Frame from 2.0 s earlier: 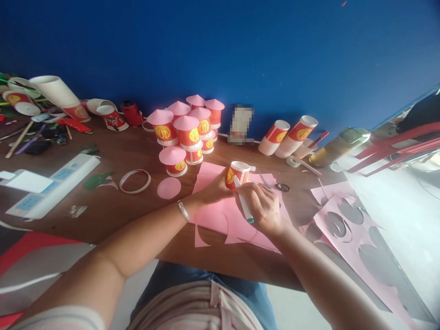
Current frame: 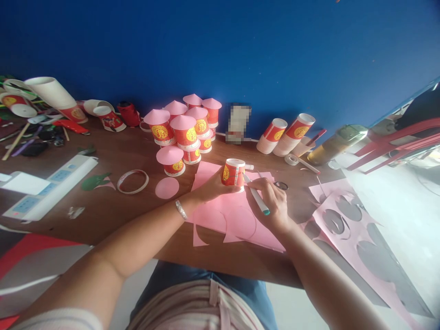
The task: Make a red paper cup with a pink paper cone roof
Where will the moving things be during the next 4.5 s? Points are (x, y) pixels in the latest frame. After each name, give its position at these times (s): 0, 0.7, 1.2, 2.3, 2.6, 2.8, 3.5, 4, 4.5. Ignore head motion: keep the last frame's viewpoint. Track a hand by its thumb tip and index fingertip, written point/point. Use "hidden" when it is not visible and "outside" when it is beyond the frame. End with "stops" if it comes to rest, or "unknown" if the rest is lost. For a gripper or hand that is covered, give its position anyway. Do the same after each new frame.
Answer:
white marker with teal end: (257, 196) (250, 203) (249, 202) (250, 204) (253, 198) (252, 198) (258, 198) (256, 181) (248, 190)
left hand: (246, 188)/(244, 178) (247, 190)/(243, 176) (247, 190)/(243, 177) (245, 187)/(240, 179) (245, 189)/(241, 178) (246, 191)/(242, 177) (244, 188)/(244, 176) (239, 180)/(244, 163) (240, 178)/(241, 176)
right hand: (250, 188)/(247, 189) (247, 194)/(239, 194) (248, 194)/(238, 192) (248, 195)/(241, 195) (252, 192)/(243, 190) (252, 191)/(242, 189) (253, 193)/(244, 187) (255, 183)/(248, 174) (251, 190)/(238, 184)

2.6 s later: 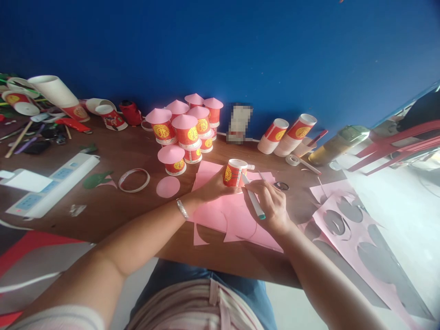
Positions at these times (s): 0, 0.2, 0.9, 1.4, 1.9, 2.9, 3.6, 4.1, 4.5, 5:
white marker with teal end: (254, 198) (253, 197) (259, 198) (257, 180) (249, 190) (237, 193) (258, 198) (248, 202) (248, 200) (254, 200)
left hand: (246, 189)/(243, 177) (247, 190)/(243, 176) (245, 187)/(245, 176) (240, 179)/(245, 163) (241, 178)/(242, 176) (242, 184)/(240, 180) (246, 191)/(245, 182) (247, 194)/(246, 180) (249, 194)/(250, 179) (246, 191)/(244, 181)
right hand: (253, 192)/(244, 189) (253, 191)/(243, 188) (254, 192)/(245, 186) (256, 183)/(249, 174) (252, 190)/(239, 183) (238, 194)/(235, 198) (251, 191)/(248, 192) (245, 196)/(237, 193) (247, 195)/(239, 194) (249, 191)/(246, 192)

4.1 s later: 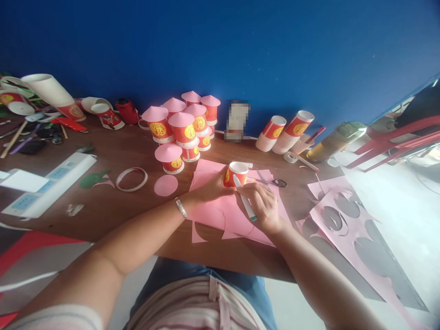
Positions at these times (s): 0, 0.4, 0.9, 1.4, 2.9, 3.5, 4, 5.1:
white marker with teal end: (245, 199) (246, 198) (252, 197) (253, 195) (241, 201) (242, 201) (246, 201) (246, 201)
right hand: (242, 193)/(235, 190) (245, 193)/(237, 192) (246, 189)/(243, 189) (249, 188)/(244, 187) (241, 194)/(234, 195) (243, 195)/(235, 195) (245, 194)/(238, 194) (246, 194)/(238, 195)

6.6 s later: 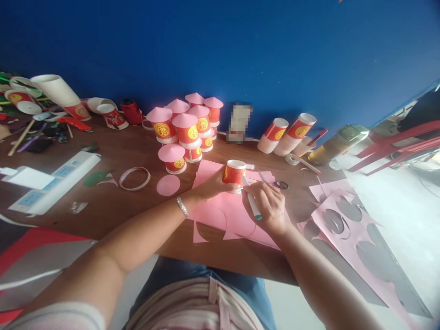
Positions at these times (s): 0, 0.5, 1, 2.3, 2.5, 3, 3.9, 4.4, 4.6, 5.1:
white marker with teal end: (252, 199) (260, 177) (253, 179) (255, 178) (252, 179) (260, 181) (255, 195) (255, 198) (254, 197) (258, 193)
left hand: (245, 187)/(237, 183) (239, 182)/(245, 172) (243, 181)/(240, 173) (241, 176)/(236, 162) (242, 180)/(238, 166) (245, 180)/(240, 169) (246, 186)/(245, 166) (245, 186)/(243, 169) (245, 187)/(244, 168) (246, 188)/(247, 167)
right hand: (250, 192)/(243, 191) (255, 179)/(249, 173) (248, 186)/(242, 177) (248, 184)/(245, 175) (245, 185)/(242, 177) (253, 181)/(247, 173) (250, 189)/(248, 191) (248, 191)/(243, 188) (249, 190)/(246, 188) (252, 186)/(251, 187)

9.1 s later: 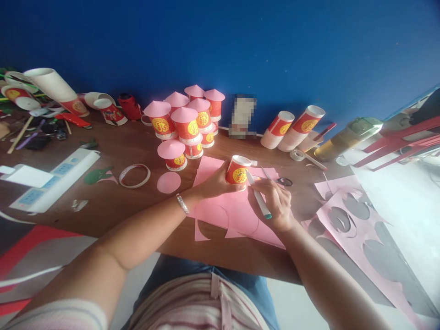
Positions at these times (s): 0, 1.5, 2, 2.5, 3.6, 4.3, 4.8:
white marker with teal end: (258, 195) (259, 194) (262, 196) (263, 194) (274, 183) (270, 191) (267, 190)
left hand: (246, 185)/(245, 170) (247, 187)/(245, 170) (247, 186)/(247, 170) (248, 185)/(249, 170) (250, 191)/(256, 172) (248, 191)/(253, 167) (249, 191)/(253, 168)
right hand: (252, 187)/(249, 189) (254, 186)/(250, 187) (255, 187)/(251, 188) (255, 187)/(248, 182) (259, 179)/(259, 179) (257, 182)/(260, 185) (256, 182)/(260, 185)

